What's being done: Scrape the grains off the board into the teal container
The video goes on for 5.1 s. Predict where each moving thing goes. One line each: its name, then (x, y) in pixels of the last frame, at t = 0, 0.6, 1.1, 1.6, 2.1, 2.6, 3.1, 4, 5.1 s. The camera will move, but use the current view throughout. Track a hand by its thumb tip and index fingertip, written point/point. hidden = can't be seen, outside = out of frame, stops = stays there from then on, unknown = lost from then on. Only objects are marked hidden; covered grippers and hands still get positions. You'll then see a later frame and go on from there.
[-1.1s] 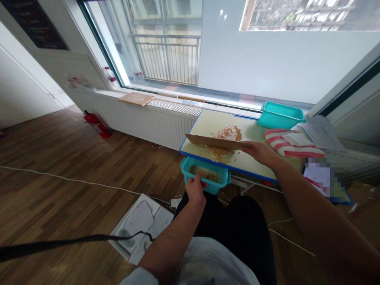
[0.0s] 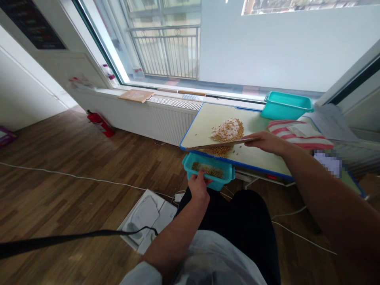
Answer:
brown cardboard strip: (220, 144) (223, 149) (198, 119) (185, 132) (189, 148) (204, 156) (208, 160) (234, 140) (299, 139)
teal container with grains: (208, 171) (212, 172) (213, 172) (212, 172) (213, 171) (218, 174) (221, 174) (223, 175) (217, 169)
pile of grains: (228, 132) (228, 133) (222, 137) (222, 137) (231, 128) stops
left hand: (203, 170)/(203, 174) (207, 170)/(206, 175) (208, 170)/(207, 174) (206, 170)/(206, 176) (208, 170)/(207, 176) (212, 174)/(210, 179) (216, 176)/(213, 178) (218, 177)/(216, 179) (213, 170)/(211, 173)
right hand: (246, 145)/(238, 140) (249, 144)/(242, 141) (223, 129)/(219, 127) (211, 127)/(204, 125) (220, 143)/(210, 140) (236, 150)/(224, 148) (240, 154)/(229, 152) (267, 147)/(259, 140) (323, 160)/(321, 158)

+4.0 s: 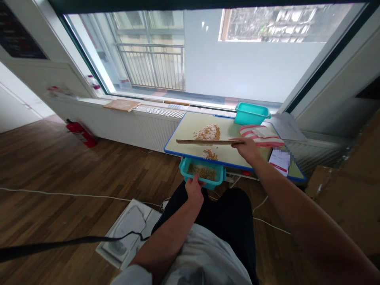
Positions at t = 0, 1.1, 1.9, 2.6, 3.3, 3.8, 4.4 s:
brown cardboard strip: (209, 142) (258, 139) (241, 134) (228, 126) (234, 133) (235, 139) (232, 146)
teal container with grains: (202, 173) (197, 169) (197, 167) (195, 166) (196, 166) (203, 169) (208, 171)
left hand: (198, 175)/(197, 177) (194, 169)/(192, 172) (194, 167)/(193, 169) (191, 166)/(190, 168) (192, 165)/(190, 168) (200, 169)/(199, 172) (205, 171)/(204, 175)
right hand: (234, 146)/(228, 140) (273, 153)/(274, 153) (245, 144)/(247, 150) (235, 136)/(238, 140) (242, 143)/(245, 148) (245, 152)/(248, 158) (244, 162)/(247, 168)

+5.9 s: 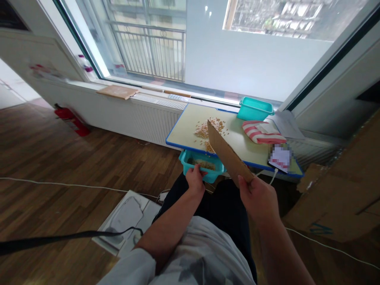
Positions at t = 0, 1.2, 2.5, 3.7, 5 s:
brown cardboard strip: (227, 155) (186, 118) (192, 155) (211, 138) (222, 142)
teal container with grains: (202, 165) (189, 158) (202, 164) (205, 170) (208, 169)
left hand: (199, 164)/(198, 168) (184, 159)/(184, 163) (197, 166)/(195, 170) (201, 170)/(201, 172) (203, 170)/(202, 172)
right hand: (242, 177)/(241, 177) (202, 115)/(200, 113) (212, 141)/(206, 140) (235, 143)/(231, 139) (247, 150)/(243, 144)

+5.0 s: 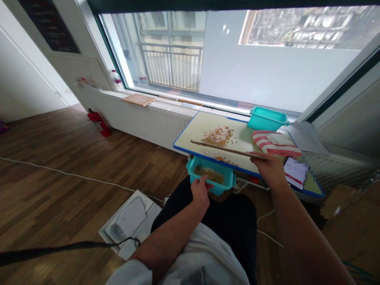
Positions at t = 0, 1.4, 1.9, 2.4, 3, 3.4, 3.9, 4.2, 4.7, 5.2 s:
brown cardboard strip: (227, 150) (241, 165) (243, 167) (242, 153) (226, 149) (223, 152) (223, 154) (220, 157) (234, 156) (224, 162)
right hand: (252, 159)/(249, 153) (249, 204)/(247, 189) (256, 206)/(252, 192) (262, 184)/(259, 174) (252, 170)/(249, 162) (248, 161)/(245, 156) (249, 167)/(245, 161) (249, 168)/(244, 162) (258, 172)/(257, 166) (253, 177)/(251, 172)

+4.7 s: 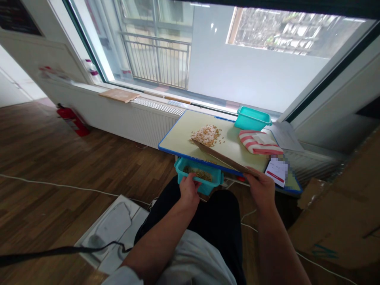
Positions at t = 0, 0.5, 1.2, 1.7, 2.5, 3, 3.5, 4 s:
brown cardboard strip: (221, 158) (211, 164) (222, 162) (225, 163) (232, 169) (221, 167) (217, 163) (224, 167)
right hand: (245, 173)/(243, 167) (240, 179)/(238, 174) (248, 178)/(246, 172) (250, 179)/(249, 174) (254, 183)/(254, 178) (243, 181)/(244, 176) (240, 175)/(239, 169) (245, 176)/(245, 171)

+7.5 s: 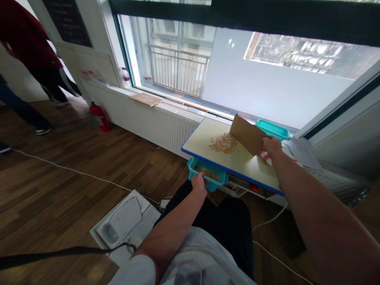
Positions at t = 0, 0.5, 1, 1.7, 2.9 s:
brown cardboard strip: hidden (249, 137) (250, 141) (252, 148) (247, 157)
teal container with grains: (208, 174) (210, 175) (209, 175) (212, 176) (217, 179)
left hand: (203, 173)/(202, 174) (206, 172)/(204, 173) (205, 171)/(203, 172) (207, 172)/(205, 172) (213, 175)/(211, 175)

